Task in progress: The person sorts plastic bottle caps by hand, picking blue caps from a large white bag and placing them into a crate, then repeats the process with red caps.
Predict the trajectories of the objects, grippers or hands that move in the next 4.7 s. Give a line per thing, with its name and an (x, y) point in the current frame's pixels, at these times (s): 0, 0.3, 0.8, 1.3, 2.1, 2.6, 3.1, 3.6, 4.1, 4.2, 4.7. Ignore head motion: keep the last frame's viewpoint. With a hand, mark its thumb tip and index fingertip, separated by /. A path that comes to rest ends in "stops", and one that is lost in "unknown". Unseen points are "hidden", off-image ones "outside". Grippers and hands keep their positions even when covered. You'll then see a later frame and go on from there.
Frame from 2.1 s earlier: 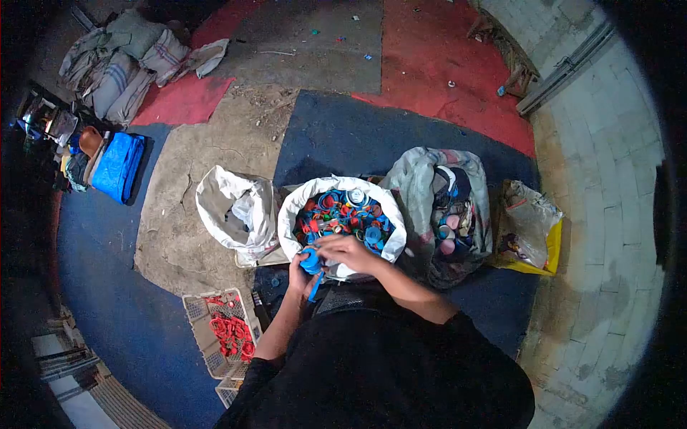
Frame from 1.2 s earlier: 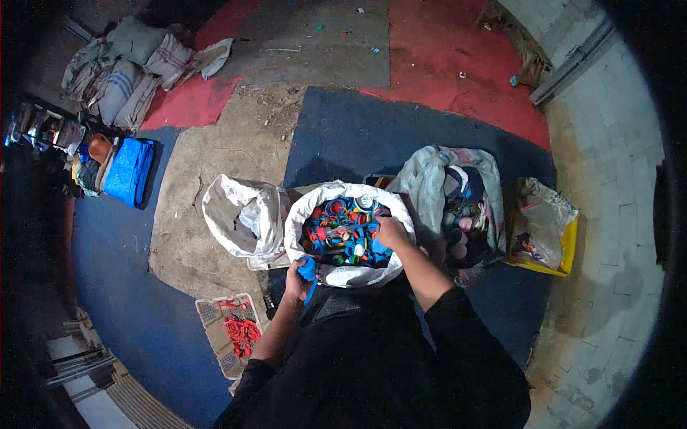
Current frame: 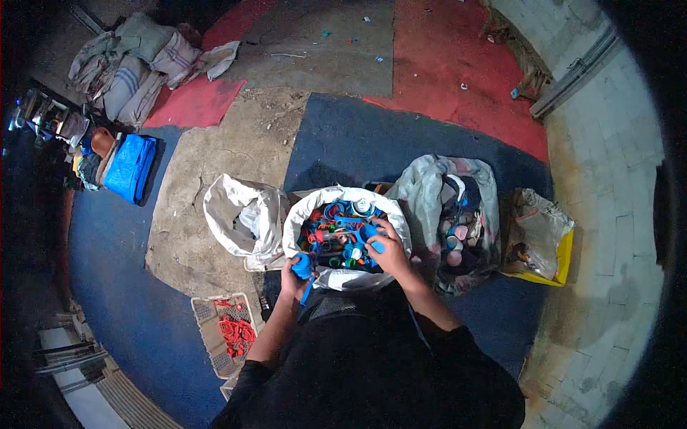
handful of blue bottle caps: (303, 267) (310, 265) (321, 265) (331, 260) (306, 271) (308, 272) (307, 273) (317, 267) (344, 258) (346, 260) (310, 274)
blue plastic caps: hidden hidden hidden hidden hidden hidden (374, 232) (373, 237) (369, 244) (353, 251) hidden
left hand: (296, 258)/(305, 253) (302, 255)/(312, 252) (313, 250)/(326, 251) (319, 242)/(338, 241) (299, 261)/(307, 258) (303, 262)/(310, 260) (301, 263)/(309, 260) (311, 258)/(320, 254) (328, 239)/(352, 240) (329, 241)/(353, 242) (310, 267)/(315, 261)
right hand: (369, 247)/(372, 242) (370, 246)/(371, 228) (371, 244)/(367, 224) (333, 270)/(337, 259) (353, 260)/(358, 246) (384, 242)/(387, 230) (380, 246)/(381, 234) (382, 244)/(379, 228) (372, 254)/(370, 238) (350, 266)/(354, 248) (319, 266)/(315, 269)

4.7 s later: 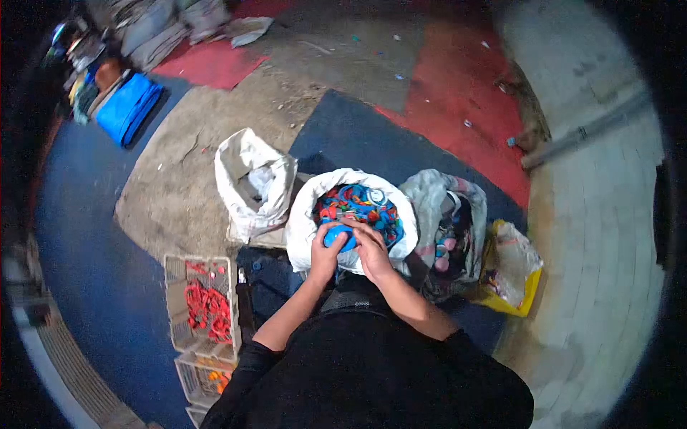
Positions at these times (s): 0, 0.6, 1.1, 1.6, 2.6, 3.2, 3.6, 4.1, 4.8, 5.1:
handful of blue bottle caps: (339, 238) (309, 296) (314, 426) outside outside hidden hidden hidden hidden hidden
left hand: (341, 231)/(343, 227) (317, 300)/(289, 292) outside/(303, 428) outside outside outside outside (289, 408)/(291, 407) (319, 308)/(318, 305) (333, 288)/(340, 276)
right hand: (355, 229)/(349, 232) (306, 289)/(299, 284) (305, 424)/(298, 421) outside outside outside (371, 391)/(375, 388) (376, 361)/(378, 354) (405, 355)/(410, 352) (389, 243)/(390, 238)

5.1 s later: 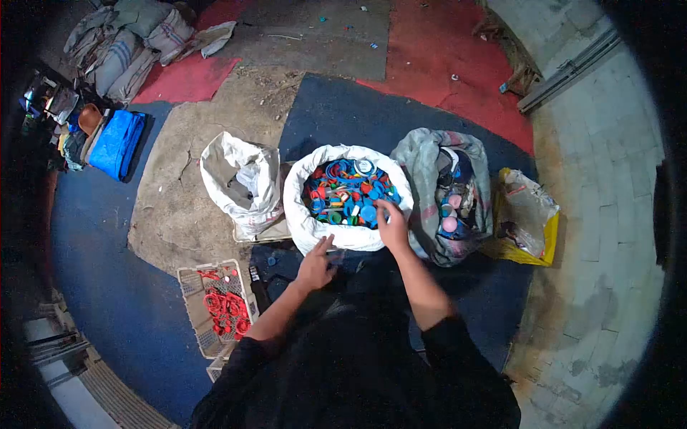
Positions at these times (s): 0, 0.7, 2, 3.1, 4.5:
handful of red bottle caps: hidden (373, 202) (318, 223) hidden (332, 224)
left hand: (335, 268)/(339, 255) (338, 254)/(340, 248) (310, 215)/(321, 216) (308, 225)/(318, 225) (326, 202)/(329, 216)
right hand: (382, 212)/(382, 206) (372, 203)/(374, 199) (364, 234)/(365, 226) (378, 209)/(382, 212) (349, 209)/(358, 207)

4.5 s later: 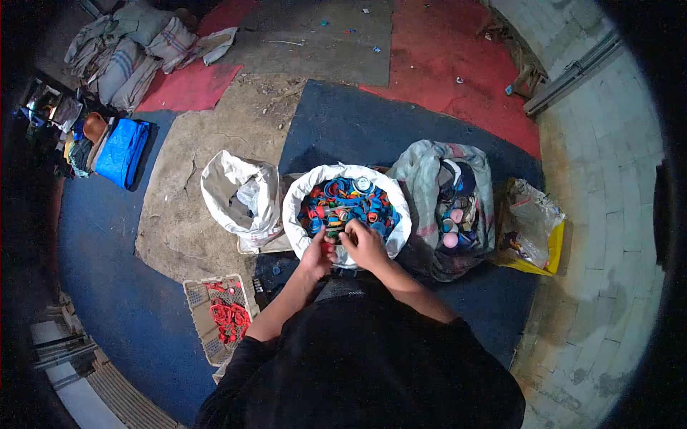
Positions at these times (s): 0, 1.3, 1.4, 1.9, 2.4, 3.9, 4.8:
handful of red bottle caps: (327, 248) hidden hidden hidden hidden (334, 260) hidden
left hand: (322, 226)/(325, 240) (302, 227)/(306, 222) (303, 229)/(307, 225) (290, 267)/(294, 261) (296, 271)/(300, 265) (323, 237)/(349, 242) (303, 251)/(308, 248)
right hand: (342, 236)/(351, 234) (333, 207)/(338, 196) (334, 204)/(339, 193) (335, 206)/(336, 197) (330, 210)/(339, 200) (373, 232)/(367, 231) (348, 214)/(357, 213)

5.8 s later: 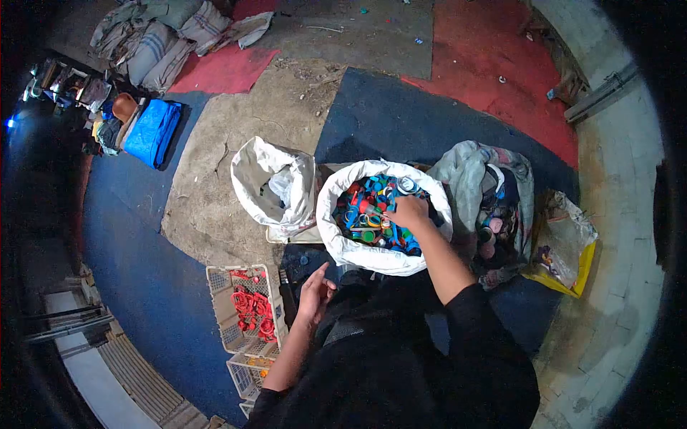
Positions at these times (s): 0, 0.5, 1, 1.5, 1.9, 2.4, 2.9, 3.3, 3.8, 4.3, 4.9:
handful of red bottle caps: hidden hidden hidden (356, 279) (366, 277) (341, 264) (339, 263) (339, 263) (351, 259) (371, 263) (361, 270)
red bottle cap: hidden hidden (382, 212) (400, 257) (371, 277) hidden hidden hidden hidden hidden hidden
red bottle cap: hidden hidden hidden hidden hidden hidden (380, 205) (380, 209) (398, 219) (412, 240) hidden
left hand: (321, 271)/(328, 265) (320, 275)/(327, 270) (315, 276)/(326, 272) (353, 258)/(371, 261) (364, 254)/(381, 265) (335, 241)/(343, 254) (332, 242)/(340, 257) (330, 243)/(340, 257) (342, 239)/(355, 251) (361, 241)/(383, 249) (351, 247)/(365, 262)
right hand: (388, 212)/(399, 202) (374, 204)/(370, 198) (385, 217)/(384, 218) (390, 267)/(399, 253) (367, 287)/(376, 277) (392, 252)/(404, 251) (383, 211)/(381, 202) (383, 213)/(381, 204) (396, 229)/(399, 213) (417, 240)/(412, 236) (376, 270)/(377, 264)

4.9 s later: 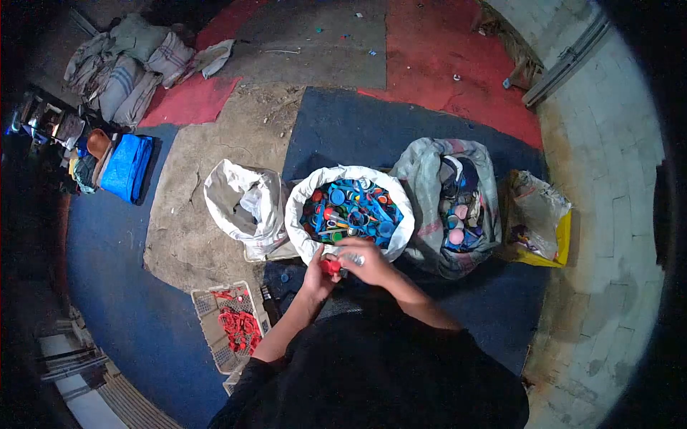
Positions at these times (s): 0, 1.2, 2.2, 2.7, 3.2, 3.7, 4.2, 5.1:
handful of red bottle caps: (331, 266) (311, 273) (334, 262) (337, 257) (312, 259) (311, 259) (309, 264) (310, 265)
left hand: (318, 246)/(333, 258) (300, 259)/(310, 270) (322, 245)/(341, 254) (327, 236)/(346, 243) (305, 244)/(310, 256) (306, 245)/(309, 256) (307, 250)/(312, 258) (307, 250)/(319, 253)
right hand: (342, 261)/(343, 255) (365, 211)/(368, 200) (381, 228)/(376, 225) (333, 260)/(337, 256) (352, 239)/(352, 235) (333, 244)/(329, 240) (341, 237)/(337, 234) (334, 222)/(337, 218)

